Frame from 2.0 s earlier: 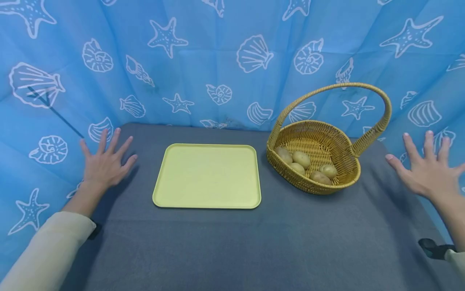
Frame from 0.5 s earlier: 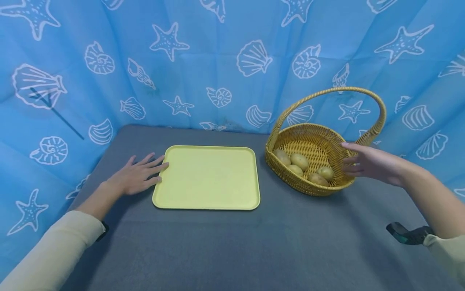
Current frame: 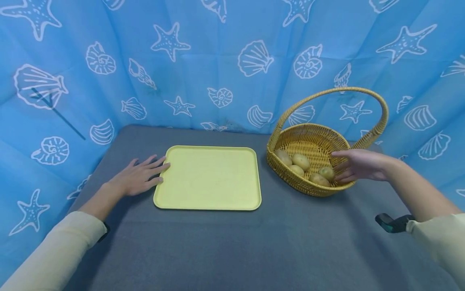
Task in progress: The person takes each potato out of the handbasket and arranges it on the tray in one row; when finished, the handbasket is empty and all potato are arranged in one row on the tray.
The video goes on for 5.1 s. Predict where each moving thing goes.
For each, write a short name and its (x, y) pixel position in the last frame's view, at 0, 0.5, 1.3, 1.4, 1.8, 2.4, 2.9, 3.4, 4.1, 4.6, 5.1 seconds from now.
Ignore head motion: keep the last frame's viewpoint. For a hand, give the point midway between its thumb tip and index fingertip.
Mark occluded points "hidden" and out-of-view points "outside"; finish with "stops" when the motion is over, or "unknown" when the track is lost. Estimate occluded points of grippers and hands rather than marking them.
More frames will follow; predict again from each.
small yellow potato: (327, 173) (327, 173) (319, 167) (319, 167) (317, 168) (308, 162) (264, 174) (216, 190) (180, 195) (168, 196) (162, 199)
right hand: (338, 154) (331, 156) (321, 162) (321, 163) (321, 165) (310, 159) (266, 172) (218, 188) (180, 194) (168, 193) (165, 198)

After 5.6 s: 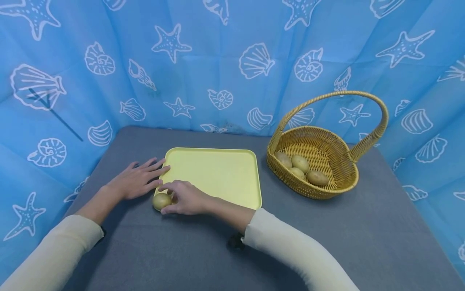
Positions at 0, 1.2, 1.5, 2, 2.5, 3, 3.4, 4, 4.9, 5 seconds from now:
brown potato: (317, 179) (317, 179) (317, 179) (317, 179) (317, 179) (315, 177) (314, 177) (312, 171) (234, 191) (222, 193)
right hand: (164, 202) (308, 162) (324, 167) (326, 169) (325, 172) (319, 174) (319, 174) (314, 168) (239, 190) (228, 194)

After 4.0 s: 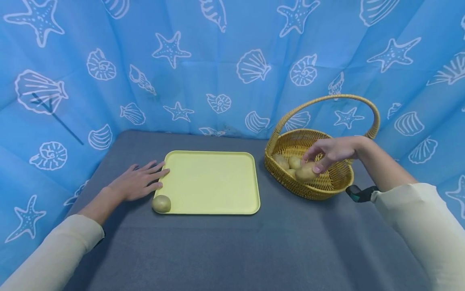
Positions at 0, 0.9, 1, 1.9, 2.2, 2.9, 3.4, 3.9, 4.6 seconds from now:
brown potato: (307, 171) (233, 191) (221, 194) (185, 203) stops
right hand: (310, 169) (237, 191) (226, 195) (191, 202) (191, 200) (217, 190) (277, 168) (303, 148) (306, 159)

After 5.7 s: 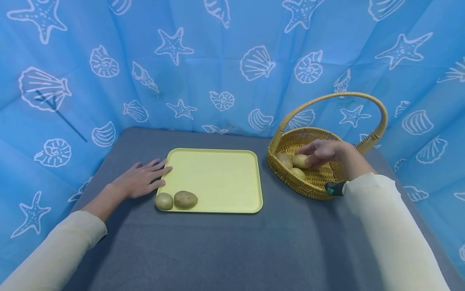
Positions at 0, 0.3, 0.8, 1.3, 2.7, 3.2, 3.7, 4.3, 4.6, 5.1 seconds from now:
oval yellow potato: (302, 161) (306, 161) (295, 163) (250, 179) (207, 202) stops
right hand: (305, 159) (310, 159) (297, 161) (254, 177) (212, 197) (216, 196) (255, 176) (303, 162) (305, 167) (303, 169)

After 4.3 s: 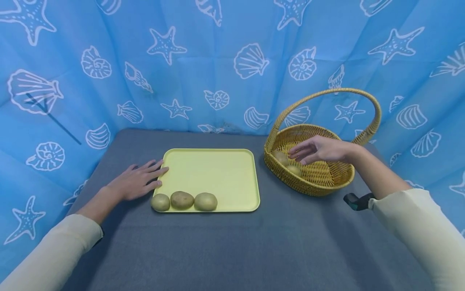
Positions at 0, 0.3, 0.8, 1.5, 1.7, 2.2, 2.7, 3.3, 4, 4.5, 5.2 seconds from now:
small yellow potato: (294, 171) (294, 171) (294, 171) (294, 171) (295, 172) (296, 170) (291, 163) (255, 185) (233, 198) (226, 201) (226, 202)
right hand: (298, 159) (301, 165) (299, 167) (298, 171) (298, 171) (298, 169) (296, 161) (259, 184) (237, 197) (232, 196) (253, 173)

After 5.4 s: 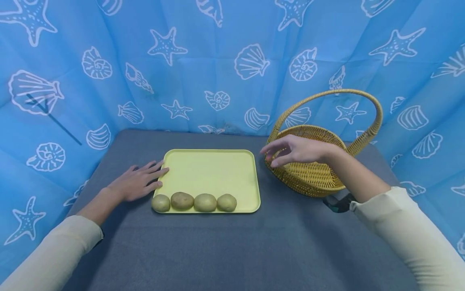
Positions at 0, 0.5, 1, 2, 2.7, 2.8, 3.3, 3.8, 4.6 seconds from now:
large tan potato: (281, 159) (281, 159) (281, 159) (279, 158) (284, 157) (285, 157) (286, 168) (259, 192) hidden
right hand: (271, 160) (291, 148) (287, 150) (282, 156) (289, 155) (290, 155) (289, 165) (263, 188) unknown

